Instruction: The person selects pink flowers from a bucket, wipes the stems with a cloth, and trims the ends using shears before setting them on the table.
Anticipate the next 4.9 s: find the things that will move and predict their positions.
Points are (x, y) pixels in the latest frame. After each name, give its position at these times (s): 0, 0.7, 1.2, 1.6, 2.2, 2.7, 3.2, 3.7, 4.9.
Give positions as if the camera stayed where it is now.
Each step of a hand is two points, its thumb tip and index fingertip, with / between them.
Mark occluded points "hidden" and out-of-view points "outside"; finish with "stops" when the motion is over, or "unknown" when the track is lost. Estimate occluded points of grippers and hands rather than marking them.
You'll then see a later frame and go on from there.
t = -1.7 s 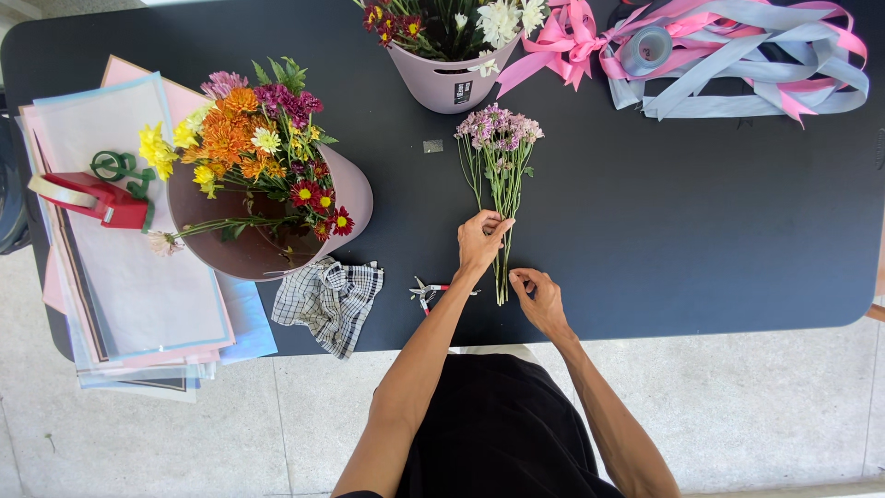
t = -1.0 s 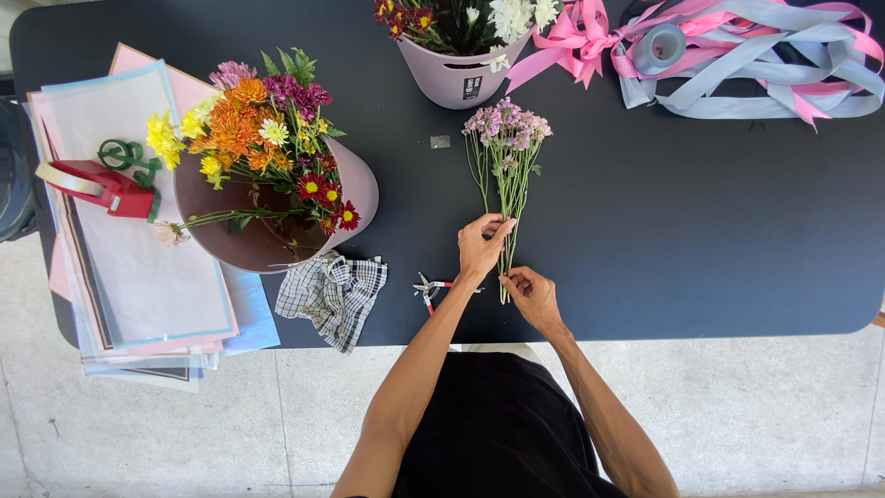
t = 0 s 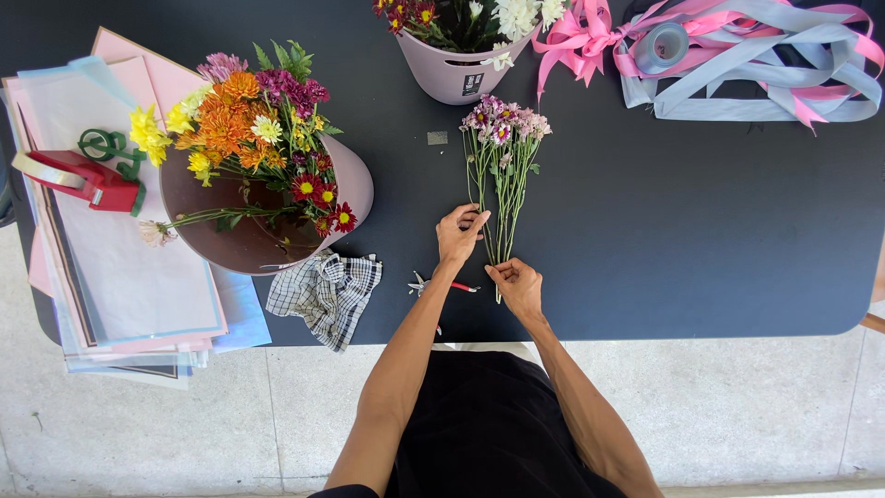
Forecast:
pink chrysanthemum stem: (221, 68) (221, 68) (221, 68) (221, 68) (221, 68) (221, 68) (221, 68) (223, 88) (106, 92)
white chrysanthemum stem: (230, 113) (230, 113) (230, 113) (230, 113) (230, 113) (230, 113) (230, 113) (230, 113) (200, 106)
orange chrysanthemum stem: (230, 115) (230, 115) (230, 115) (230, 115) (222, 118) (238, 161) (221, 184) (196, 201) outside
left hand: (491, 211)/(482, 205) (490, 216)/(478, 204) (474, 250)/(462, 236) (271, 277)/(296, 297) (242, 150)/(252, 131) (258, 200)/(275, 172) (270, 154)/(263, 130) (260, 168)/(261, 156) (177, 185)/(177, 166)
right hand: (487, 269)/(494, 269) (519, 262)/(521, 264) (513, 263)/(516, 263) (418, 263)/(418, 260) (367, 157)/(358, 141) (334, 115)/(339, 92) (330, 111)/(319, 107) (346, 117)/(338, 102) (199, 179)/(204, 171)

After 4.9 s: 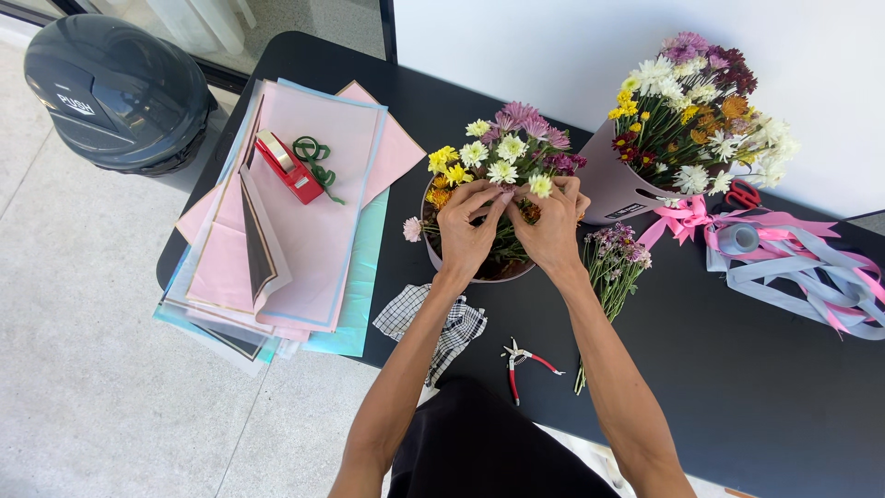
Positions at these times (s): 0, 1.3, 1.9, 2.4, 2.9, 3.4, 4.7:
pink chrysanthemum stem: (520, 131) (539, 143) (524, 144) (481, 136) (368, 120) (363, 142) (499, 175)
white chrysanthemum stem: (506, 158) (562, 166) (572, 135) (611, 120) (527, 174) (495, 264) (495, 264)
left hand: (503, 196)/(503, 185) (499, 188)/(504, 191) (501, 195)/(512, 184) (479, 178)/(493, 171) (395, 148)/(402, 128) (396, 178)/(403, 163) (496, 226)/(496, 192)
right hand: (509, 198)/(512, 195) (557, 173)/(563, 159) (562, 162)/(565, 135) (595, 146)/(586, 122) (527, 190)/(526, 162) (538, 222)/(551, 173) (496, 287)/(482, 281)

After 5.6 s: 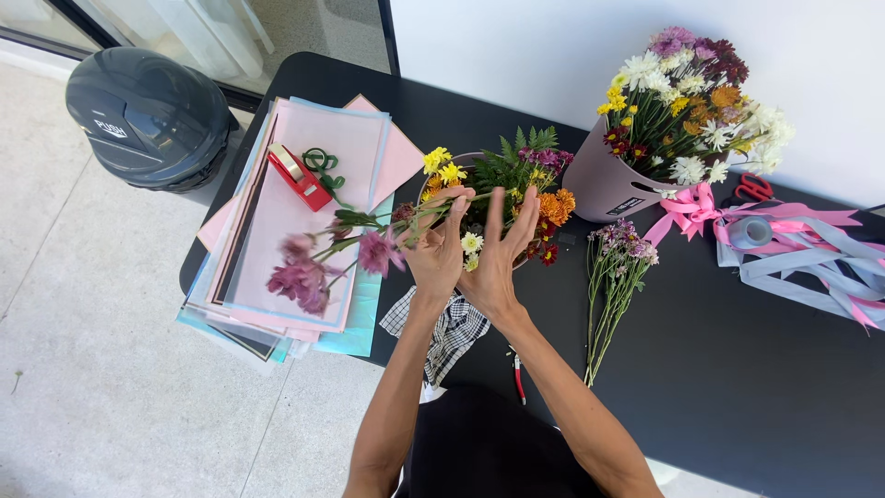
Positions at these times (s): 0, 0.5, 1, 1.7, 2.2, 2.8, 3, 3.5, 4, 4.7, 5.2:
pink chrysanthemum stem: (387, 232) (395, 232) (401, 243) (295, 270) (291, 257) (464, 164) (462, 148) (457, 145) (533, 145) (807, 171) (600, 161)
checkered cloth: (448, 329) (448, 329) (448, 329) (433, 326) (485, 346) (511, 323) (524, 334) (628, 346) (544, 319) (634, 292) (570, 335)
left hand: (461, 205)/(456, 180) (477, 197)/(479, 212) (462, 211)/(461, 200) (357, 243)/(358, 230) (365, 242)/(365, 226) (530, 240)/(539, 228) (533, 229)/(542, 218) (503, 192)/(508, 181) (576, 234)/(585, 218) (610, 399)/(627, 341) (582, 269)/(613, 253)
right hand: (439, 245)/(490, 186) (439, 247)/(487, 192) (445, 241)/(487, 193) (450, 350)/(431, 320) (518, 337)/(510, 330) (518, 286)/(524, 276) (531, 297)/(537, 316) (656, 332)/(639, 337) (552, 282)/(553, 252) (606, 301)/(670, 284) (573, 305)/(603, 276)

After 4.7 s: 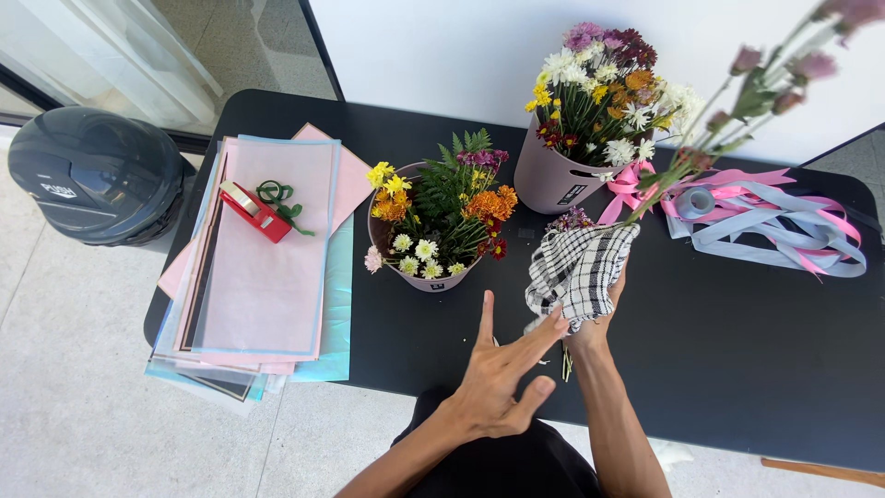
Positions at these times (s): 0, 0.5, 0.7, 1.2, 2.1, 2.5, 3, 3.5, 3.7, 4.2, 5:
pink chrysanthemum stem: (712, 138) (526, 155) (506, 149) (449, 151) (460, 146) (436, 156) (296, 158) (353, 188) (357, 189) (361, 210) (348, 221)
checkered cloth: (578, 273) (527, 324) (520, 330) (505, 356) (478, 296) (465, 319) (474, 368) (417, 341) (430, 336) stops
red-handled shears: (494, 375) (494, 375) (494, 375) (494, 375) (494, 375) (494, 375) (494, 375) (494, 375) (494, 375) (508, 346) (524, 309)
left hand: (556, 376)/(564, 318) (513, 257)/(540, 237) (520, 261)/(547, 263) (473, 229)/(493, 234) (486, 222)/(497, 217) (466, 223)/(476, 213) (350, 194)/(360, 179) (401, 235)/(416, 224) (405, 242)/(420, 231) (414, 249)/(423, 236) (409, 253)/(421, 236)
right hand: (560, 286)/(616, 261) (532, 295)/(556, 263) (522, 302)/(536, 271) (500, 325)/(493, 302) (489, 271)/(480, 260) (481, 287)/(476, 304) (476, 336)/(475, 330) (435, 338)/(441, 315) (486, 361)/(495, 336) (500, 387)/(517, 340) (490, 341)/(484, 338)

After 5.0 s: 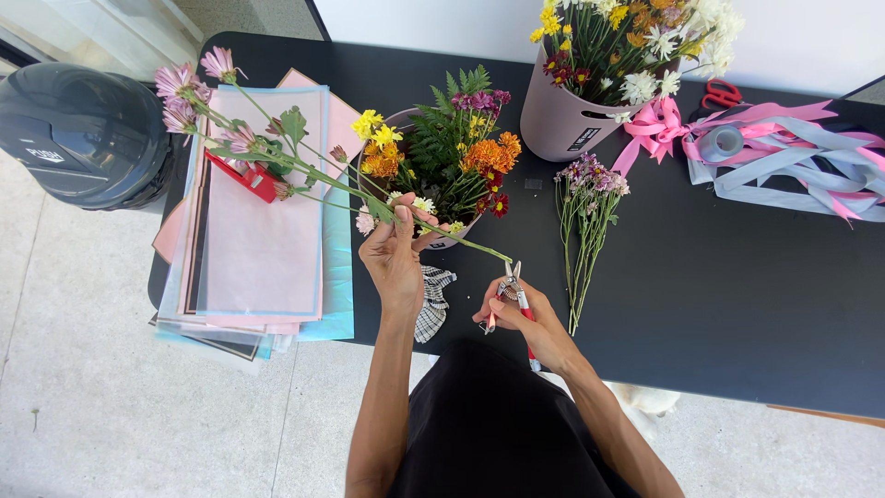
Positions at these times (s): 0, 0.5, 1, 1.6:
red-handled shears: (512, 297) (485, 308) (464, 310) (450, 276)
right hand: (491, 304)/(485, 301) (490, 293)/(483, 305) (491, 286)/(487, 312) (495, 292)/(501, 322)

